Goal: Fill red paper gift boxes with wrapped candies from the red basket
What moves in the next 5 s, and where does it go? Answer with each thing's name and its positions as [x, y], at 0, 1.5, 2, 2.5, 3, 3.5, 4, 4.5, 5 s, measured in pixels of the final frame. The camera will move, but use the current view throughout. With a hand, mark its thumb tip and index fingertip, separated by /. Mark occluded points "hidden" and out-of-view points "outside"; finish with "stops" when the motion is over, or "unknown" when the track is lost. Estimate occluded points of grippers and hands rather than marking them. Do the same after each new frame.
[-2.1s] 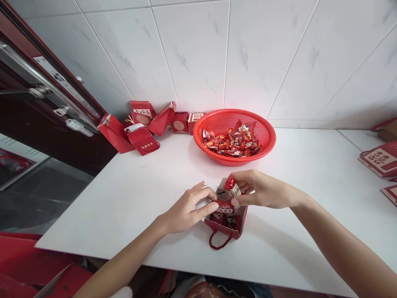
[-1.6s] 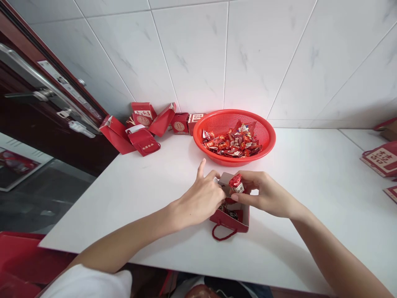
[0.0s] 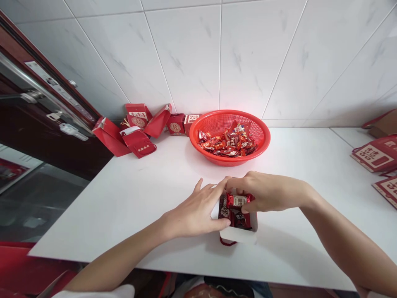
red gift box with cord handles: [237, 217] [240, 217] [237, 207] [236, 202] [236, 201] [236, 199] [236, 199] [234, 197] [232, 198]
left hand: [228, 220]/[234, 178] [232, 223]/[235, 177] [228, 215]/[230, 170] [233, 190]/[240, 197] [227, 205]/[228, 209] [226, 201]/[222, 211] [223, 204]/[219, 213] [221, 201]/[226, 180] [224, 197]/[231, 184]
right hand: [247, 205]/[231, 201] [246, 203]/[238, 207] [251, 198]/[248, 199] [248, 190]/[244, 186] [253, 191]/[248, 189] [255, 192]/[250, 189] [256, 192]/[250, 189] [253, 193]/[251, 185] [254, 190]/[250, 182]

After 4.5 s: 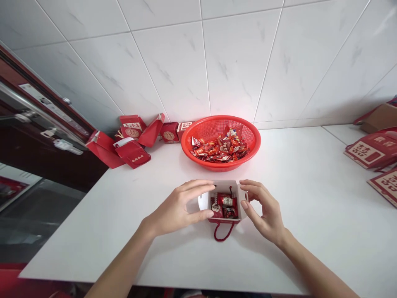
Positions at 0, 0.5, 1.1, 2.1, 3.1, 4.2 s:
red gift box with cord handles: [224, 204] [223, 205] [222, 204] [229, 204] [229, 206] [233, 210]
left hand: [211, 209]/[216, 188] [215, 204]/[222, 191] [221, 207]/[224, 182] [224, 204]/[227, 186] [213, 186]/[215, 180] [232, 195]/[231, 186]
right hand: [243, 199]/[240, 191] [244, 196]/[240, 188] [235, 204]/[228, 199] [235, 202]/[229, 195] [235, 205]/[229, 202] [240, 204]/[233, 196]

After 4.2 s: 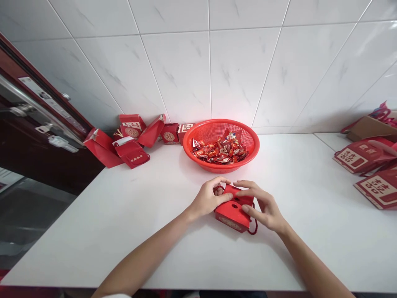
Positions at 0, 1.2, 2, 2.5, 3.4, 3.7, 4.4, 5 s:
red gift box with cord handles: [234, 209] [243, 203] [248, 209] hidden [251, 204] [274, 197] [344, 190] [363, 188]
left hand: [234, 195]/[232, 186] [226, 188]/[226, 185] [225, 187]/[232, 177] [231, 188]/[246, 172] [240, 199]/[237, 187] [231, 195]/[231, 190] [214, 190]/[214, 196] [213, 192]/[214, 198]
right hand: [242, 203]/[236, 196] [251, 194]/[248, 186] [250, 185]/[244, 183] [238, 178]/[236, 174] [242, 182]/[240, 178] [275, 168]/[277, 166] unknown

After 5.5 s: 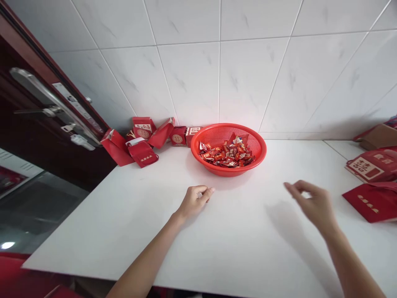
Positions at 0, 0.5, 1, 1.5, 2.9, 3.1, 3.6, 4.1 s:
red gift box with cord handles: [143, 153] [143, 153] [171, 170] [213, 196] [220, 207] [220, 205] [218, 208] [216, 211]
left hand: [213, 188]/[207, 202] [167, 169]/[169, 165] unknown
right hand: [285, 184]/[291, 195] [236, 217]/[232, 219] [239, 212]/[235, 217] [242, 202]/[240, 201] [237, 208]/[244, 207] [240, 209]/[245, 207] [241, 210]/[240, 206] [229, 211]/[234, 205]

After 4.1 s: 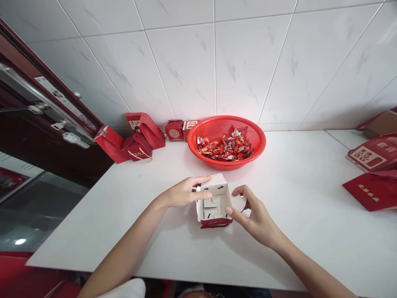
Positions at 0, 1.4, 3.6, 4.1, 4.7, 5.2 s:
red gift box with cord handles: [215, 205] [222, 203] [259, 210] [264, 214] [235, 200] [231, 202]
left hand: [213, 195]/[212, 177] [209, 206]/[219, 175] [237, 204]/[241, 185] [248, 207]/[249, 187] [214, 181]/[216, 173] [220, 184]/[224, 185]
right hand: [227, 205]/[233, 199] [232, 213]/[234, 193] unknown

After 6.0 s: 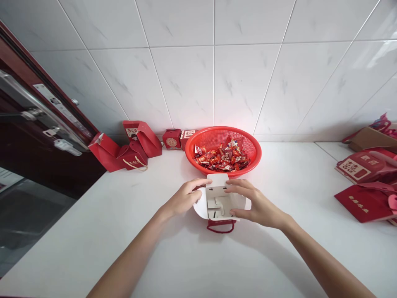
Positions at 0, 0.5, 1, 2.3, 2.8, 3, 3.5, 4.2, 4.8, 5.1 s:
red and white wrapped candy: hidden hidden hidden hidden hidden [217, 151] [223, 145] [239, 145] [237, 141] [237, 142]
left hand: [200, 195]/[213, 182] [198, 198]/[213, 186] [204, 191]/[214, 179] [217, 154]/[221, 148] [220, 151]/[224, 148] [218, 158]/[223, 151] [224, 147]/[225, 135] [241, 153]/[238, 142] [237, 145]/[237, 142] [235, 151]/[235, 141]
right hand: [229, 212]/[223, 194] [229, 213]/[226, 199] [230, 210]/[228, 196] [244, 191]/[240, 190] [246, 190]/[242, 189] [244, 190]/[241, 190] [254, 173]/[251, 172] [245, 140]/[248, 149] [246, 139]/[244, 146] [245, 140]/[245, 148]

